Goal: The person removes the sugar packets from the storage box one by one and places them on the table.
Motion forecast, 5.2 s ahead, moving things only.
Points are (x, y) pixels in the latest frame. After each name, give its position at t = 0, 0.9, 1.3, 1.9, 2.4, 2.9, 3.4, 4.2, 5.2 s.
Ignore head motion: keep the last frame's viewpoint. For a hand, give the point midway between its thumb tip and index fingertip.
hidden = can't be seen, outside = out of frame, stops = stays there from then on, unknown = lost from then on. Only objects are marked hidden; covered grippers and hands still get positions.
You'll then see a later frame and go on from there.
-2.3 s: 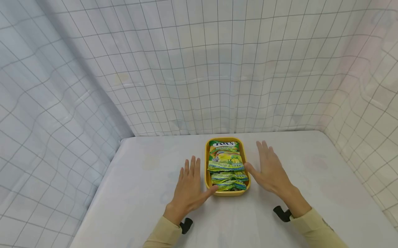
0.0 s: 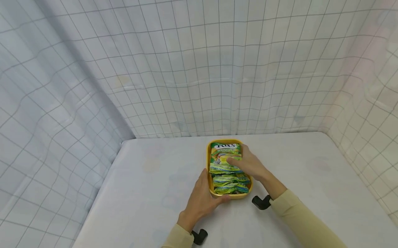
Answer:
green and yellow Fox's candy packet: (226, 158) (226, 158) (226, 158) (241, 152) (258, 148) (270, 148) (271, 154) (265, 157) (266, 159)
right hand: (228, 151) (229, 151) (228, 152) (244, 145) (261, 142) (272, 144) (272, 149) (267, 152) (265, 142)

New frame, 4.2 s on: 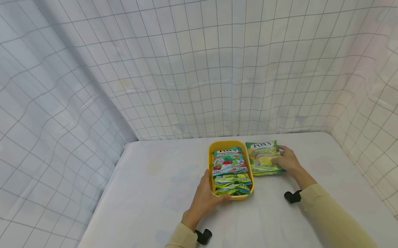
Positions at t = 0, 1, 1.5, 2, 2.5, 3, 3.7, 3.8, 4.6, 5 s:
right hand: (269, 152) (266, 143) (260, 139) (251, 137) (242, 139) (233, 143) (226, 149) (226, 149) (228, 150) (224, 155)

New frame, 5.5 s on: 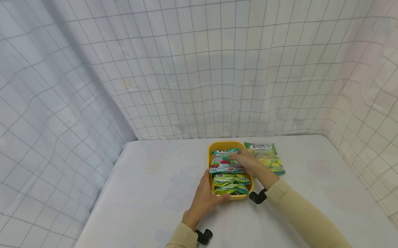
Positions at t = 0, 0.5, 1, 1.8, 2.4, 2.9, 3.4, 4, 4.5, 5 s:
teal Fox's candy packet: (226, 161) (226, 162) (226, 162) (226, 161) (228, 160) (233, 157) (242, 153) (257, 149) (265, 149) (275, 149)
right hand: (226, 155) (229, 153) (226, 154) (225, 153) (227, 153) (233, 151) (243, 146) (258, 145) (266, 145) (276, 145)

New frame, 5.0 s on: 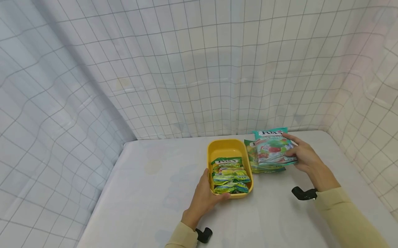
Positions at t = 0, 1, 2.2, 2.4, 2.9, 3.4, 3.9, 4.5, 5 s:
teal Fox's candy packet: (274, 147) (291, 148) (296, 155) stops
right hand: (276, 143) (293, 144) (300, 151) (298, 152) (299, 146) (293, 139) (276, 135) (263, 135) (252, 138)

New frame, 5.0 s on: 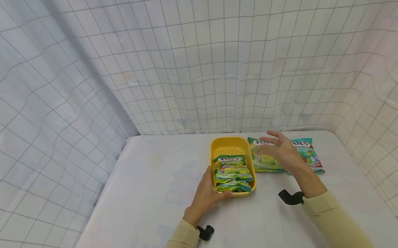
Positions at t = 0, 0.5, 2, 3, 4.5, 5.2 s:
right hand: (256, 137) (247, 139) (229, 152) (228, 156) (224, 157) (230, 154)

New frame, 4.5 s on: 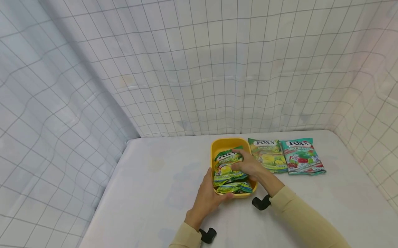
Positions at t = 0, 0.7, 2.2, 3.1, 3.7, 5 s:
bunch of green Fox's candy packets: (229, 167) (235, 165) (261, 162) (276, 165) (283, 174) (278, 189)
right hand: (224, 158) (230, 155) (258, 153) (274, 157) (279, 163) (273, 179)

